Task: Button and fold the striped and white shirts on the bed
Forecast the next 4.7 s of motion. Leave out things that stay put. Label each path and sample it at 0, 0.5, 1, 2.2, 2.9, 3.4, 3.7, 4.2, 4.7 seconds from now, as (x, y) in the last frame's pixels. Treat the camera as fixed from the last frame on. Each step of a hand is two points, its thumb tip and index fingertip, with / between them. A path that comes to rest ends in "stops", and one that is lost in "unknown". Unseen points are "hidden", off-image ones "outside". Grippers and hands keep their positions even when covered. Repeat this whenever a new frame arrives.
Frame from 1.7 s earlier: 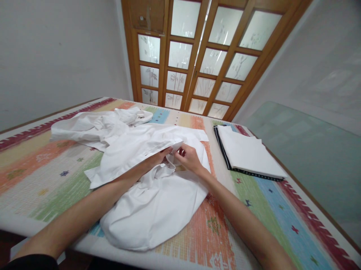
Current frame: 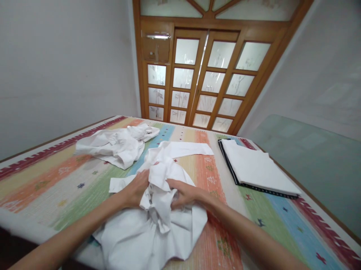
white shirt: (159, 206) (120, 119) (99, 106) (120, 137) (124, 137) stops
white shirt: (257, 168) (257, 168) (257, 168) (259, 164) (228, 157) (197, 182) (194, 181) (193, 182) (195, 159)
left hand: (155, 206)/(162, 172) (118, 114)/(97, 92) (100, 101)/(83, 82) (152, 148)/(153, 137) (181, 159)/(180, 143) (173, 166)/(181, 164) (182, 173)/(182, 166) (185, 167)/(183, 161) (157, 160)/(163, 158)
right hand: (170, 209)/(157, 193) (181, 165)/(179, 146) (183, 178)/(179, 169) (238, 165)/(240, 166) (249, 128)/(250, 133) (182, 180)/(182, 168) (184, 179)/(181, 175) (190, 169)/(189, 171) (240, 130)/(240, 135)

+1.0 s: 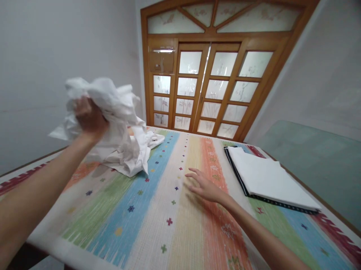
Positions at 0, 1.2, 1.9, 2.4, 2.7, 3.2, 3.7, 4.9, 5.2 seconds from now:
white shirt: (110, 116) (128, 145) (134, 147) stops
white shirt: (268, 179) (269, 174) (235, 167) (204, 193) (201, 192) (200, 192) (202, 169) (187, 189) (189, 185)
left hand: (112, 112)/(98, 96) (158, 155)/(159, 144) (187, 168)/(186, 151) (178, 175)/(186, 172) (188, 182)/(188, 175) (191, 177)/(189, 169) (163, 168)/(169, 167) (171, 153)/(168, 158) (129, 160)/(122, 164)
right hand: (189, 188)/(185, 178) (246, 175)/(249, 175) (256, 137)/(257, 142) (188, 190)/(188, 177) (191, 188)/(187, 185) (196, 178)/(195, 180) (247, 139)/(247, 144) (223, 190)/(216, 170) (248, 152)/(249, 143)

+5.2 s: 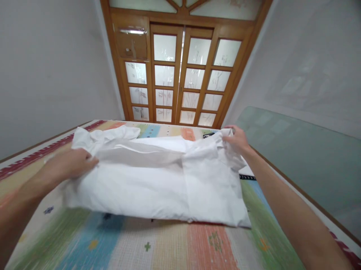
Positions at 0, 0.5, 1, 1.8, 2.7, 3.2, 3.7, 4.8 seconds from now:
white shirt: (166, 180) (168, 186) (163, 182) (177, 162) (175, 171) (171, 175) (166, 177) (163, 178)
left hand: (98, 163)/(88, 169) (164, 159)/(160, 135) (159, 136)/(153, 143) (159, 135)/(158, 140) (165, 165)/(166, 162) (165, 161)/(167, 165) (165, 170)/(169, 171) (146, 162)/(147, 166)
right hand: (223, 138)/(223, 129) (178, 138)/(175, 133) (196, 155)/(194, 150) (203, 131)/(206, 134) (167, 155)/(172, 159) (163, 156)/(169, 166) (165, 167)/(170, 174) (166, 159)/(168, 166)

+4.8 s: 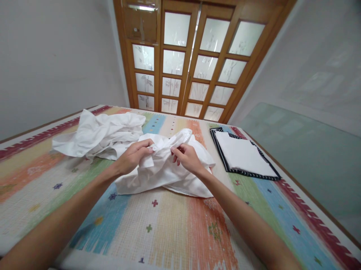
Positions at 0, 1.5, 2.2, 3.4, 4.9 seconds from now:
left hand: (151, 149)/(152, 153) (170, 158)/(174, 163) (172, 159)/(175, 162) (172, 162)/(172, 162) (171, 163)/(172, 164)
right hand: (171, 148)/(173, 156) (170, 155)/(173, 162) (170, 154)/(175, 162) (171, 157)/(175, 168) (171, 158)/(175, 169)

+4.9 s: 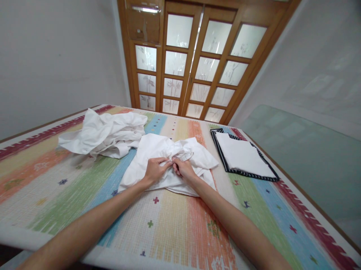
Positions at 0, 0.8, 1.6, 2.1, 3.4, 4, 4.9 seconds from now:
white shirt: (169, 168) (169, 168) (168, 167) (174, 159) (156, 151) (156, 153) (156, 159)
left hand: (173, 163)/(173, 163) (173, 164)/(174, 164) (170, 159)/(171, 160) (159, 131)/(161, 132) (115, 126)/(119, 121) (137, 116)/(133, 125) (156, 140)/(161, 139)
right hand: (172, 157)/(176, 168) (173, 160)/(179, 173) (174, 154)/(182, 162) (208, 122)/(206, 124) (200, 154)/(200, 149) (200, 157)/(196, 148) (164, 141)/(169, 146)

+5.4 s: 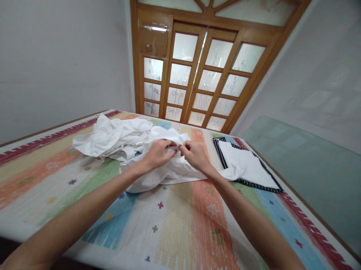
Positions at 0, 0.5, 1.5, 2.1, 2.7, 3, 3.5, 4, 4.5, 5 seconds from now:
white shirt: (168, 164) (169, 163) (170, 163) (164, 156) (161, 168) (160, 169) (151, 161) (157, 166) (159, 167) (160, 170)
left hand: (175, 151)/(178, 149) (173, 150)/(177, 155) (174, 161)/(175, 163) (157, 129)/(154, 129) (149, 138)/(153, 138) (160, 149)/(162, 147) (142, 122)/(141, 129) (163, 136)/(164, 137) (168, 147)/(172, 147) (174, 150)/(172, 156)
right hand: (181, 147)/(181, 155) (176, 150)/(178, 156) (174, 155)/(177, 162) (205, 125)/(204, 129) (171, 145)/(171, 153) (171, 152)/(168, 149) (195, 170)/(195, 163) (175, 153)/(177, 154) (171, 150)/(175, 154) (178, 148)/(179, 157)

